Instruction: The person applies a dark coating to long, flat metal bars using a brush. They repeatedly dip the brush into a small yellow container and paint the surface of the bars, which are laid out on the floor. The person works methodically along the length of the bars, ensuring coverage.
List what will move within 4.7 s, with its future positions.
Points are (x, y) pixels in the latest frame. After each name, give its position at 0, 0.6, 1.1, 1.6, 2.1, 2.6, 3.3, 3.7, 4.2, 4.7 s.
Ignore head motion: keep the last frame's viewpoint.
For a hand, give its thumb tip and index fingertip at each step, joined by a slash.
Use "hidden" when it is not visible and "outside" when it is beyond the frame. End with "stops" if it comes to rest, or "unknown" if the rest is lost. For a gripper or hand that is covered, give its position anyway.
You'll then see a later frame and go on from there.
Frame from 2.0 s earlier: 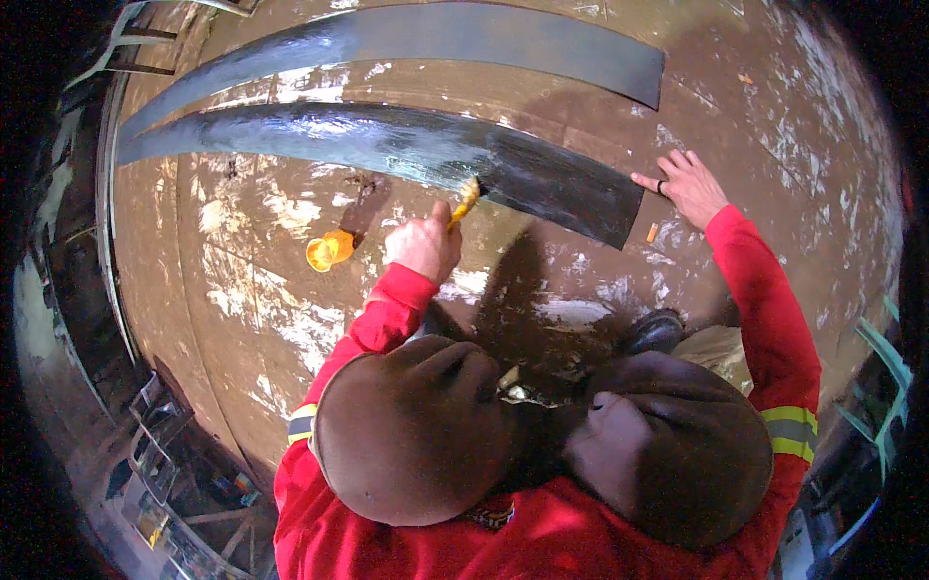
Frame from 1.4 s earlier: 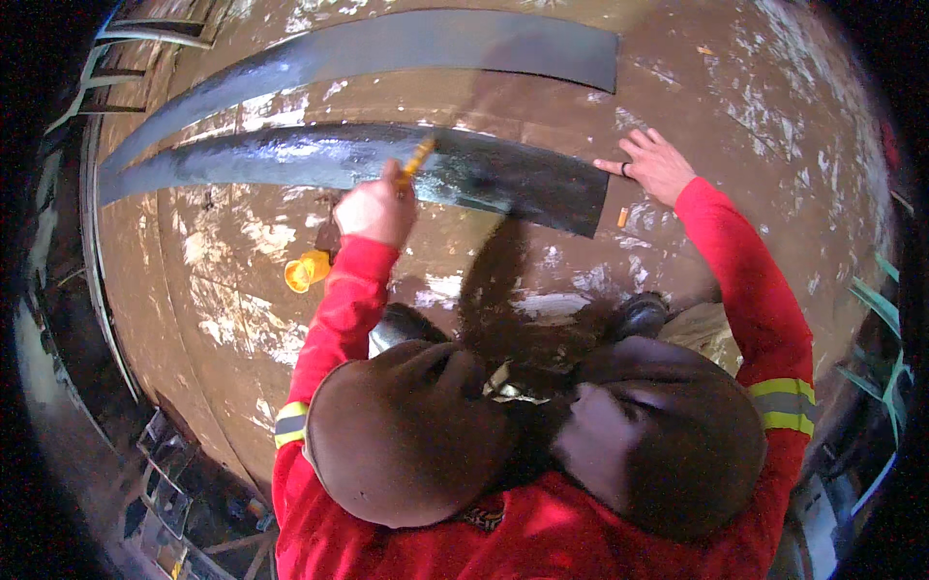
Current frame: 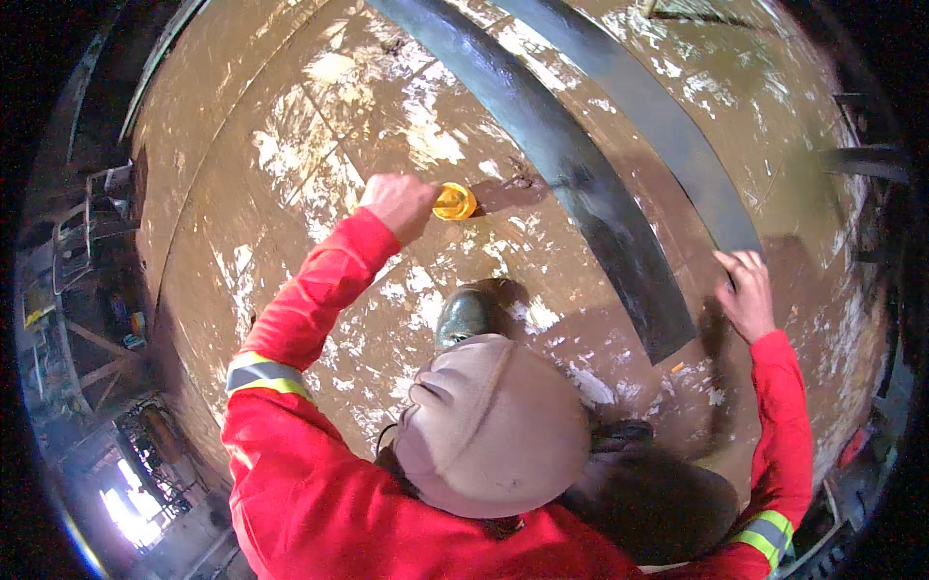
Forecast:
yellow paintbrush: (443, 200) (451, 202) (457, 203) (431, 206) (397, 144) (611, 58) (643, 111) (599, 39) (600, 43) (636, 89)
small yellow container: (454, 202) (475, 216) (466, 208) stops
left hand: (420, 206)/(418, 200) (448, 198)/(444, 198) (443, 203)/(439, 199) (409, 204)/(403, 207) (357, 166)/(366, 167) (602, 62)/(595, 56) (634, 104)/(627, 97) (593, 35)/(586, 30) (598, 32)/(587, 20) (623, 74)/(615, 64)
right hand: (719, 287)/(714, 256) (476, 237)/(480, 182) (474, 230)/(475, 179) (472, 226)/(478, 173) (539, 214)/(549, 171) (700, 240)/(701, 207) (693, 236)/(694, 212) (695, 251)/(698, 217) stops

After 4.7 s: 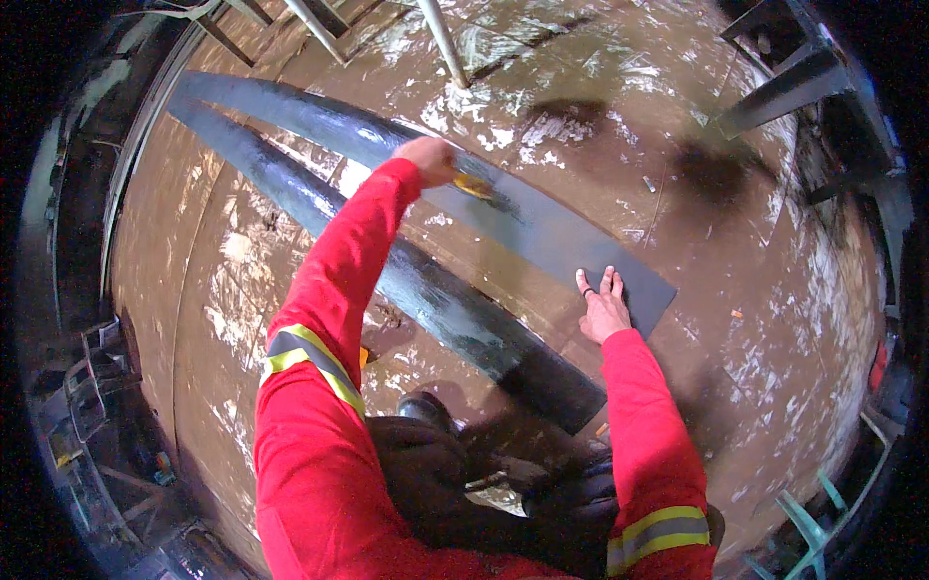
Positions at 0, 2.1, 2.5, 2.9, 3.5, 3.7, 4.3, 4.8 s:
yellow paintbrush: (467, 183) (498, 214) (475, 174) (464, 168) (412, 188) (259, 323) (344, 359) (351, 365)
left hand: (447, 176)/(439, 167) (482, 209)/(475, 199) (463, 179)/(458, 173) (451, 161)/(444, 157) (394, 197)/(386, 189) (241, 337)/(237, 326) (334, 370)/(335, 361) (340, 370)/(339, 364)
right hand: (587, 319)/(582, 273) (594, 316)/(588, 272) (592, 313)/(583, 271) (591, 311)/(580, 269) (589, 308)/(582, 266) (595, 301)/(594, 263) (385, 374)/(379, 347) (376, 372)/(368, 349)

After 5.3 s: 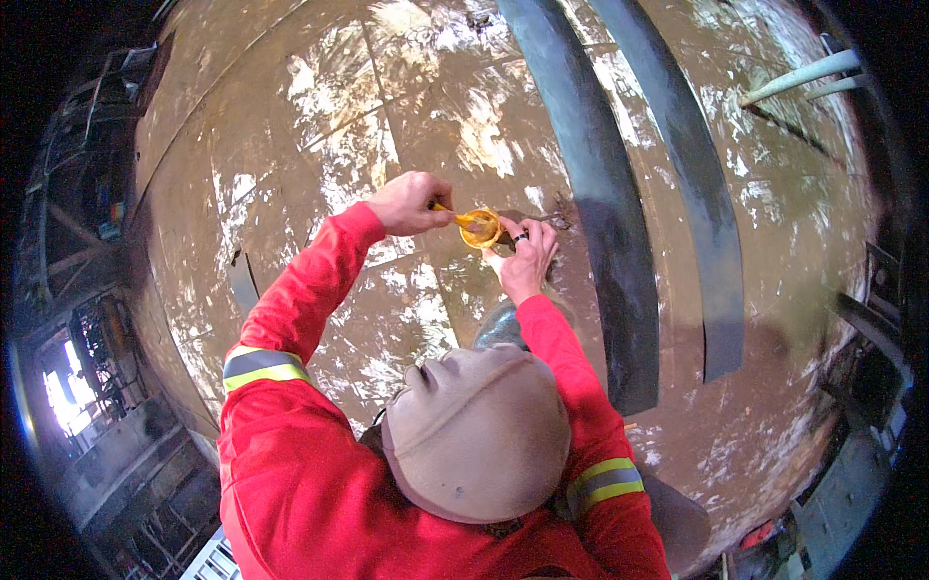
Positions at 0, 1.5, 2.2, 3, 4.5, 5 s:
yellow paintbrush: (463, 220) (723, 166) (717, 161) (707, 227) (476, 221) (476, 226)
small yellow container: (480, 229) (579, 288) (579, 288) hidden (477, 222) (475, 226)
left hand: (446, 218)/(438, 210) (723, 175)/(716, 161) (722, 169)/(717, 151) (705, 209)/(702, 197) (456, 218)/(462, 207) (459, 222)/(471, 214)
right hand: (489, 251)/(503, 221) (690, 340)/(704, 326) (689, 336)/(705, 323) (692, 336)/(705, 324) (493, 249)/(507, 220) (488, 249)/(503, 217)

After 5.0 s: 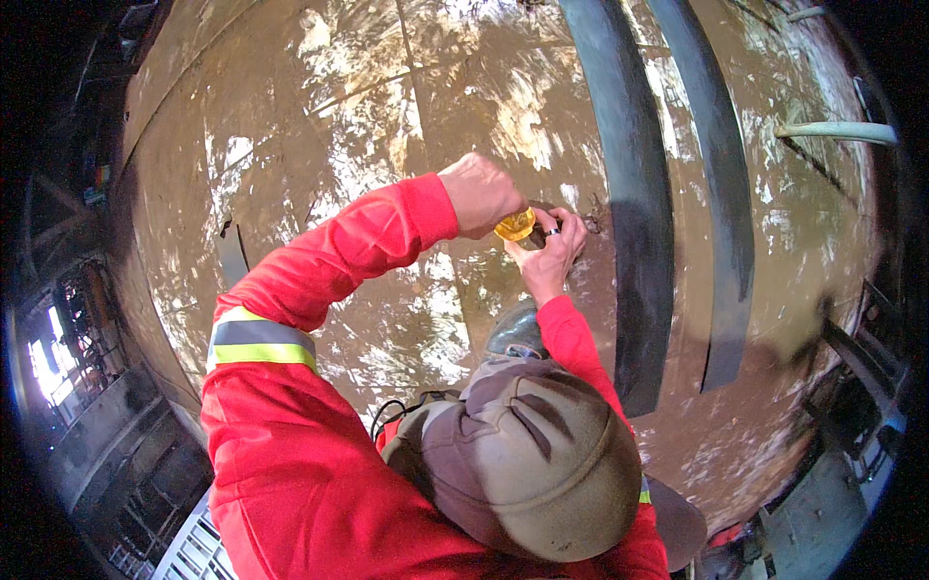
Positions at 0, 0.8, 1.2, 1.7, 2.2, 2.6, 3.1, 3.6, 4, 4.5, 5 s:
yellow paintbrush: (511, 222) (502, 211) (490, 204) (474, 199) (735, 297) (731, 265) (716, 229) (721, 267) (723, 181) (736, 294) (739, 299)
small yellow container: (517, 226) (511, 218) (512, 219) (514, 218) (538, 234) (558, 247) stops
left hand: (493, 215)/(506, 208) (493, 217)/(485, 204) (478, 205)/(467, 196) (432, 195)/(426, 194) (721, 284)/(715, 275) (715, 272)/(719, 266) (719, 227)/(715, 210) (723, 256)/(722, 240) (728, 183)/(722, 158) (738, 285)/(739, 268) (741, 303)/(744, 280)
right hand: (513, 243)/(534, 212) (512, 242)/(530, 210) (516, 240)/(534, 210) (514, 239)/(537, 207) (697, 397)/(702, 380) (689, 382)/(704, 367) stops

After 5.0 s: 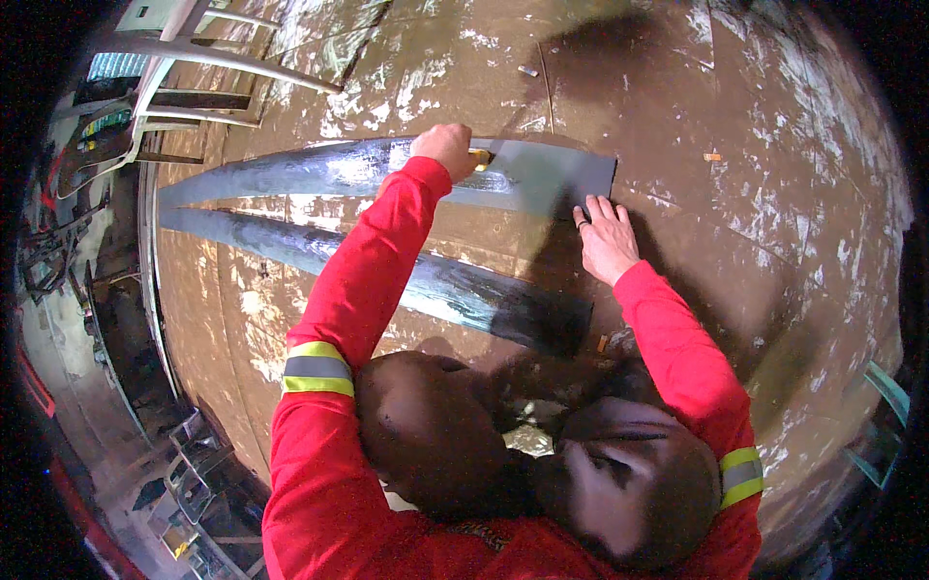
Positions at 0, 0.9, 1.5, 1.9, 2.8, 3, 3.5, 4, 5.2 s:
yellow paintbrush: (478, 158) (428, 149) (399, 146) (503, 169) (444, 194) (396, 186) (418, 200) (417, 172) (330, 364)
left hand: (478, 158)/(453, 152) (453, 141)/(433, 134) (400, 142)/(377, 141) (486, 171)/(467, 165) (428, 192)/(413, 187) (402, 190)/(383, 184) (407, 208)/(399, 206) (411, 186)/(403, 181) (333, 375)/(327, 369)
right hand: (589, 241)/(582, 209) (585, 243)/(580, 212) (585, 246)/(579, 211) (587, 242)/(582, 214) (589, 238)/(578, 209) (594, 239)/(583, 209) (597, 247)/(584, 209) (602, 243)/(589, 205) (375, 361)/(352, 340)

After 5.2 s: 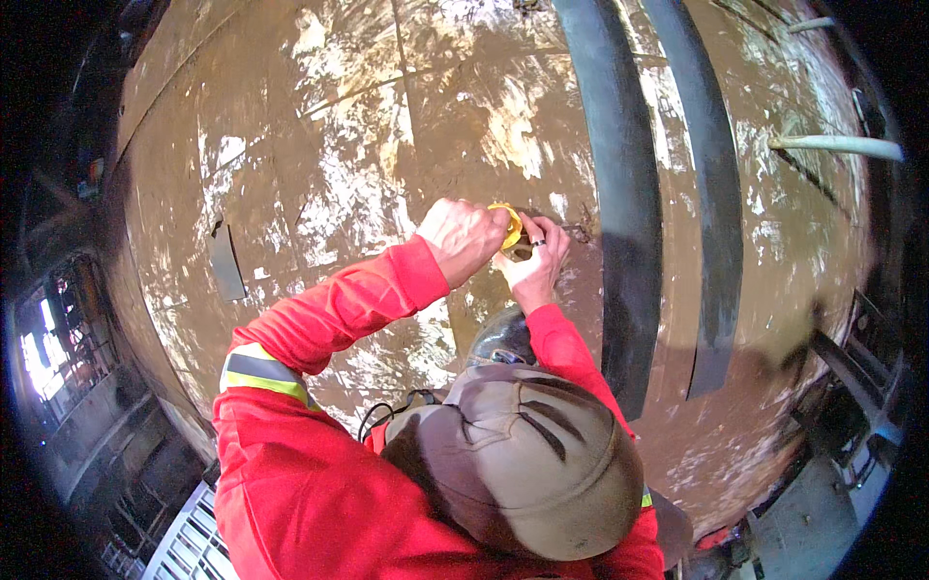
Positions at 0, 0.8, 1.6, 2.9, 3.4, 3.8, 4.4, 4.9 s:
yellow paintbrush: (504, 225) (507, 232) (490, 235) (472, 234) (470, 235) (466, 236) (737, 329) (720, 371)
small yellow container: (507, 228) (508, 232) (489, 237) (489, 237) (493, 241) (508, 245) (650, 367) hidden
left hand: (484, 235)/(489, 221) (492, 227)/(497, 218) (472, 235)/(468, 227) (450, 233)/(436, 235) (439, 231)/(426, 233) (415, 233)/(412, 236) (724, 320)/(720, 305) (714, 371)/(719, 359)
right hand: (499, 252)/(523, 218) (502, 252)/(519, 215) (499, 259)/(507, 221) (499, 252)/(516, 221) (504, 255)/(518, 222) (493, 254)/(512, 216) (683, 418)/(688, 410) (672, 398)/(680, 392)

